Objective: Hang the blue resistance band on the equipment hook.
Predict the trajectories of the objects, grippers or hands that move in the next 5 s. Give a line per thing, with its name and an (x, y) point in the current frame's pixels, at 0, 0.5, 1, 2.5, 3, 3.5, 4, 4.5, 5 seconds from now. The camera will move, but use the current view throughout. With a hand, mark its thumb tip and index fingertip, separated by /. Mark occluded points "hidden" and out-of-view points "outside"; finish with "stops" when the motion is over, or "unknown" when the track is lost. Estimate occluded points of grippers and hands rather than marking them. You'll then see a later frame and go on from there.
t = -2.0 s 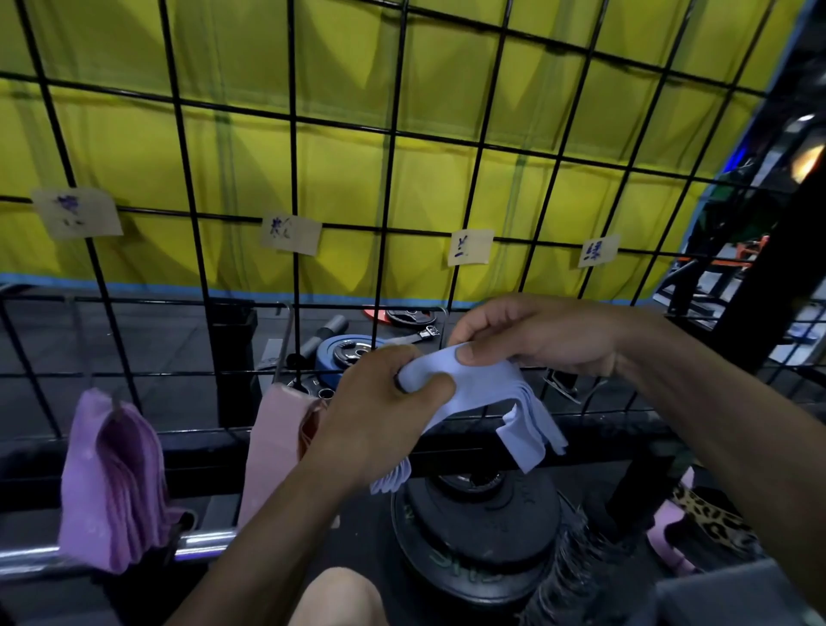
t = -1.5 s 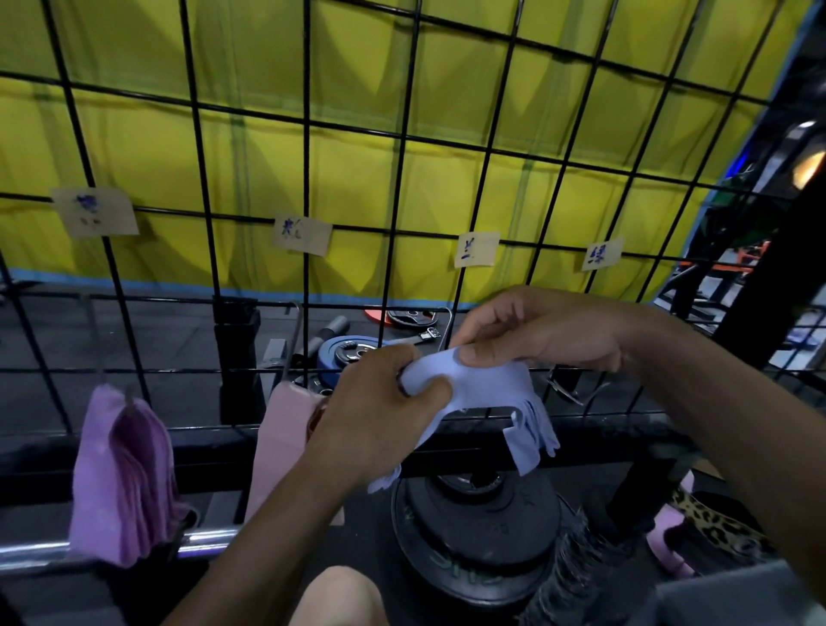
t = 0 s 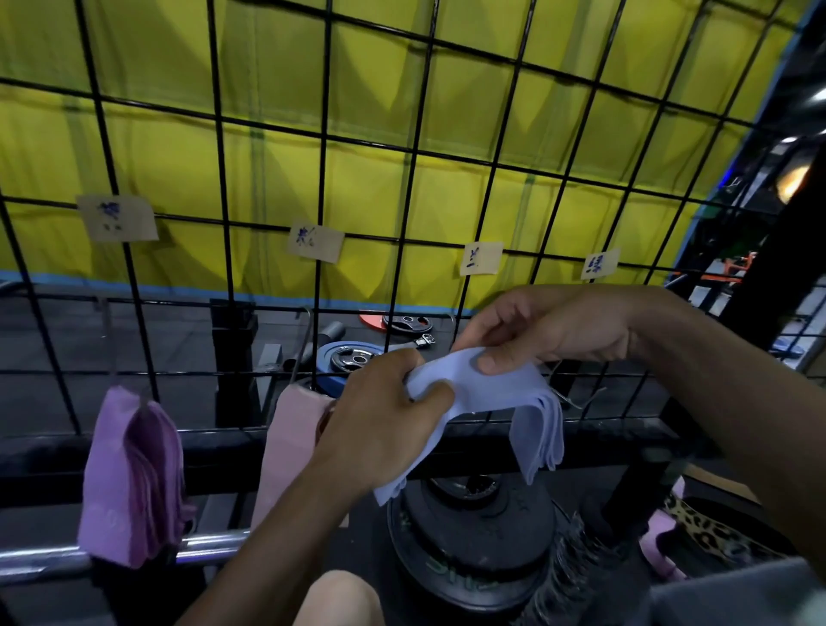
blue resistance band bundle: (475, 386) (476, 382) (483, 378) (485, 397) (485, 404) (502, 424) (491, 423) (483, 410) (471, 403)
left hand: (448, 378)/(403, 395) (450, 378)/(409, 391) (452, 377)/(414, 395) (446, 376)/(410, 399) (445, 379)/(403, 409) (477, 398)/(478, 386) (470, 381)/(478, 385) (473, 372)/(479, 380) (461, 390)/(477, 381)
right hand: (486, 368)/(459, 367) (485, 369)/(462, 364) (482, 367)/(469, 359) (464, 376)/(460, 375) (460, 387)/(453, 389) (459, 381)/(439, 392) (478, 417)/(451, 403) (486, 396)/(470, 386) (475, 413)/(462, 406)

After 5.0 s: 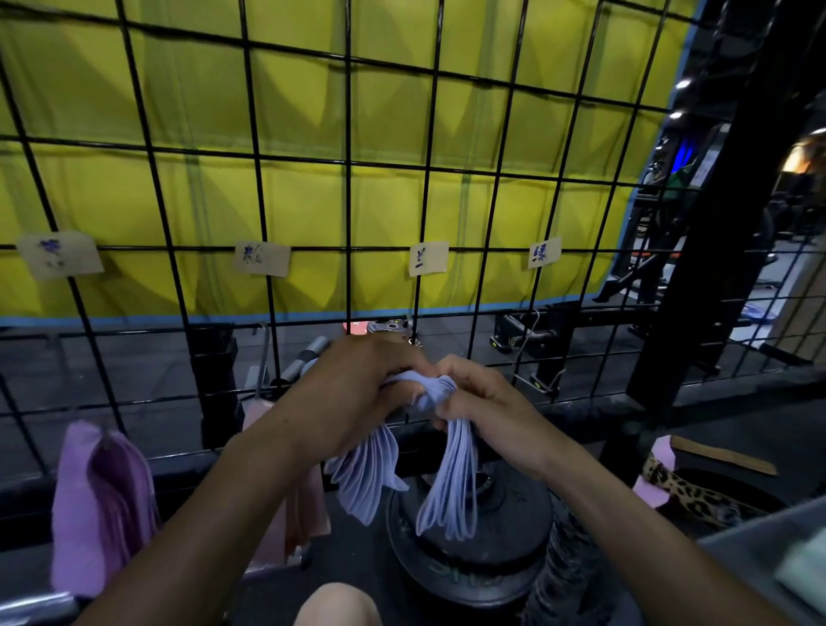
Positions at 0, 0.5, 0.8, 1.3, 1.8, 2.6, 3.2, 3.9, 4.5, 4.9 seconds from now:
blue resistance band bundle: (434, 398) (439, 409) (424, 445) (438, 440) (435, 439) (427, 436) (426, 454) (411, 451) (416, 444) (425, 462)
left hand: (423, 386)/(437, 376) (410, 392)/(429, 391) (427, 391)/(442, 379) (429, 398)/(429, 368) (416, 438)/(416, 378) (432, 445)/(419, 386) (421, 419)/(422, 398) (395, 382)/(414, 402) (414, 389)/(418, 437) (436, 377)/(444, 407)
right hand: (438, 406)/(427, 401) (430, 414)/(416, 393) (428, 428)/(414, 384) (458, 424)/(414, 378) (447, 419)/(413, 369) (442, 416)/(415, 372) (446, 397)/(432, 405) (433, 406)/(422, 414) (439, 417)/(428, 402) (436, 401)/(422, 380)

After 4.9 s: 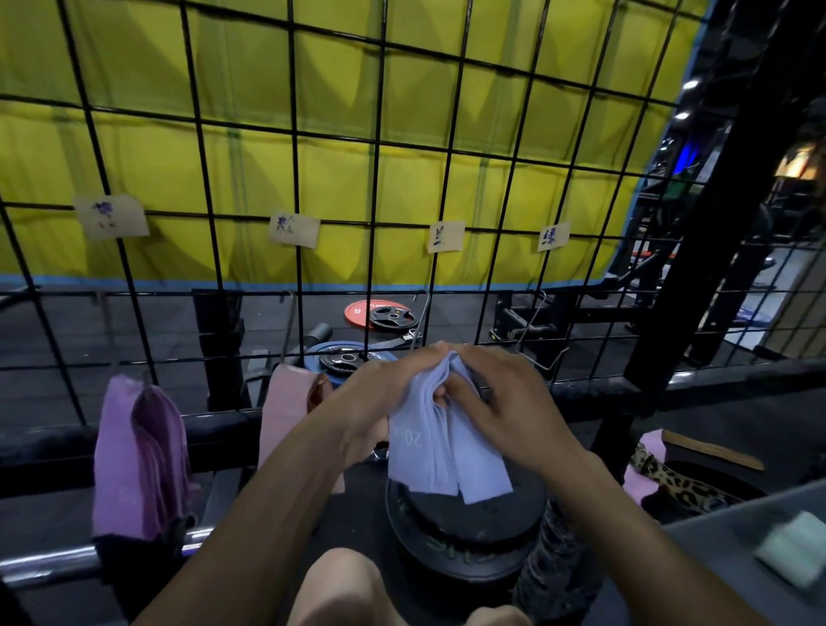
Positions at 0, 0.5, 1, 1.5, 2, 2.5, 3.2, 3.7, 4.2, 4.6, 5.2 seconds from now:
blue resistance band bundle: (436, 426) (433, 427) (432, 427) (430, 419) (427, 417) (423, 418) (424, 418) (430, 419) (434, 416) (430, 421) (425, 412)
left hand: (450, 347)/(455, 378) (451, 362)/(450, 397) (421, 383)/(435, 428) (422, 454)/(428, 477) (414, 446)/(400, 497) (405, 475)/(402, 493) (447, 429)/(393, 358) (435, 409)/(395, 344) (447, 431)/(395, 362) (427, 473)/(417, 414) (292, 487)/(299, 424)
right hand: (449, 370)/(435, 352) (457, 370)/(446, 360) (442, 384)/(427, 386) (454, 385)/(433, 380) (456, 416)/(440, 428) (427, 433)/(436, 434) (452, 404)/(454, 401) (436, 413)/(454, 415) (445, 400)/(455, 400) (449, 402)/(456, 404) (314, 409)/(315, 393)

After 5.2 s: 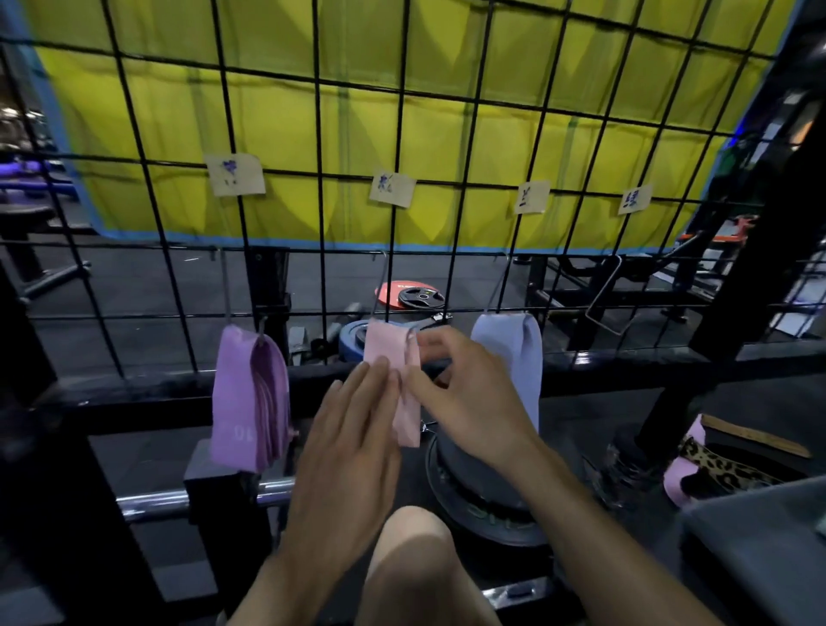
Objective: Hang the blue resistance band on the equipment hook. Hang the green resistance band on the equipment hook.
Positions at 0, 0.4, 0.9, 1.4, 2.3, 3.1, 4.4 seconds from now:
green resistance band bundle: outside outside outside outside outside outside (771, 434)
left hand: (384, 433)/(388, 376) (363, 463)/(397, 436) (731, 509)/(752, 520) outside/(809, 513) outside outside (728, 449)/(742, 450)
right hand: (407, 361)/(405, 347) (437, 389)/(428, 372) outside outside outside outside (762, 400)/(781, 412)

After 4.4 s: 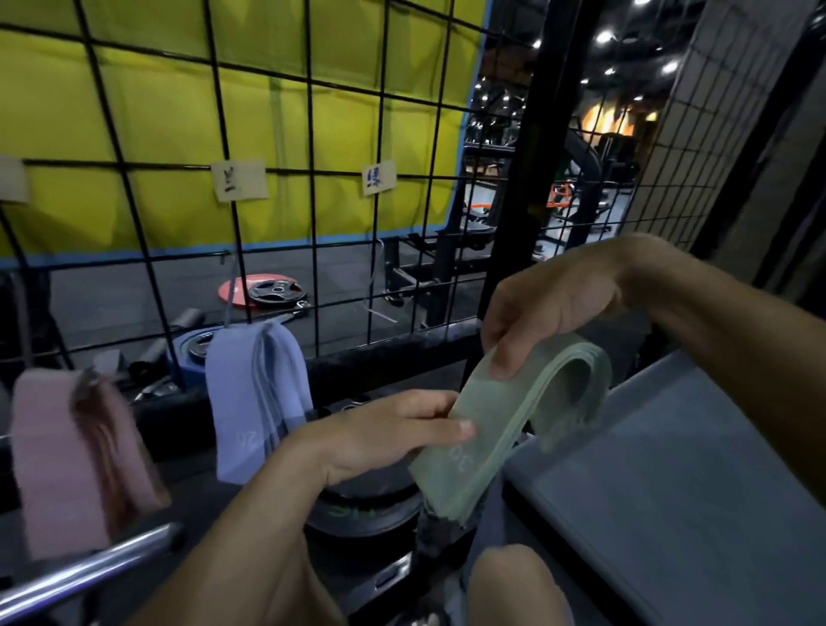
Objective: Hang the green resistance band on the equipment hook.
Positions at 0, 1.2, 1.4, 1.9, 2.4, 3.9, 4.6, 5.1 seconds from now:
green resistance band bundle: (519, 394) (428, 297) (427, 298) (423, 291) (412, 290) (418, 288) (423, 299) (427, 305)
left hand: (473, 425)/(491, 419) (400, 288)/(385, 297) (398, 285)/(381, 296) (391, 281)/(368, 314) (384, 268)/(395, 295) (393, 271)/(381, 300) (387, 280)/(361, 309) (384, 278)/(369, 309)
right hand: (489, 374)/(507, 380) (407, 289)/(406, 285) (408, 286)/(402, 281) (406, 270)/(400, 277) (394, 267)/(396, 290) (398, 258)/(411, 286) (396, 281)/(400, 298) (396, 286)/(389, 317)

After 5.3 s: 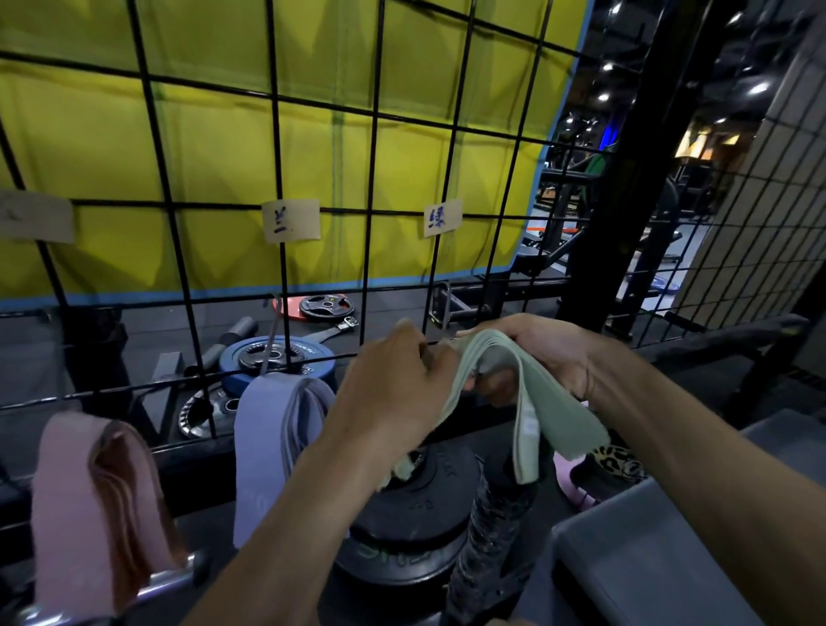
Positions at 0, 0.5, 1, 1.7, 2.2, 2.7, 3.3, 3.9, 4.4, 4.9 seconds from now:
green resistance band bundle: (488, 359) (487, 367) (482, 377) (474, 381) (464, 403) (477, 409) (474, 410) (472, 406) (467, 410) (457, 412)
left hand: (449, 339)/(428, 362) (464, 352)/(469, 345) (467, 339)/(463, 351) (462, 372)/(461, 352) (468, 365)/(459, 355) (465, 372)/(465, 355) (449, 392)/(457, 346) (451, 358)/(431, 331) (454, 350)/(448, 350) (467, 320)/(442, 348)
right hand: (455, 340)/(454, 370) (462, 365)/(451, 378) (447, 366)/(447, 386) (443, 354)/(448, 373) (471, 373)/(461, 344) (477, 362)/(462, 344) (467, 371)/(462, 350) (465, 376)/(469, 350) (481, 363)/(473, 343) (474, 374)/(468, 347)

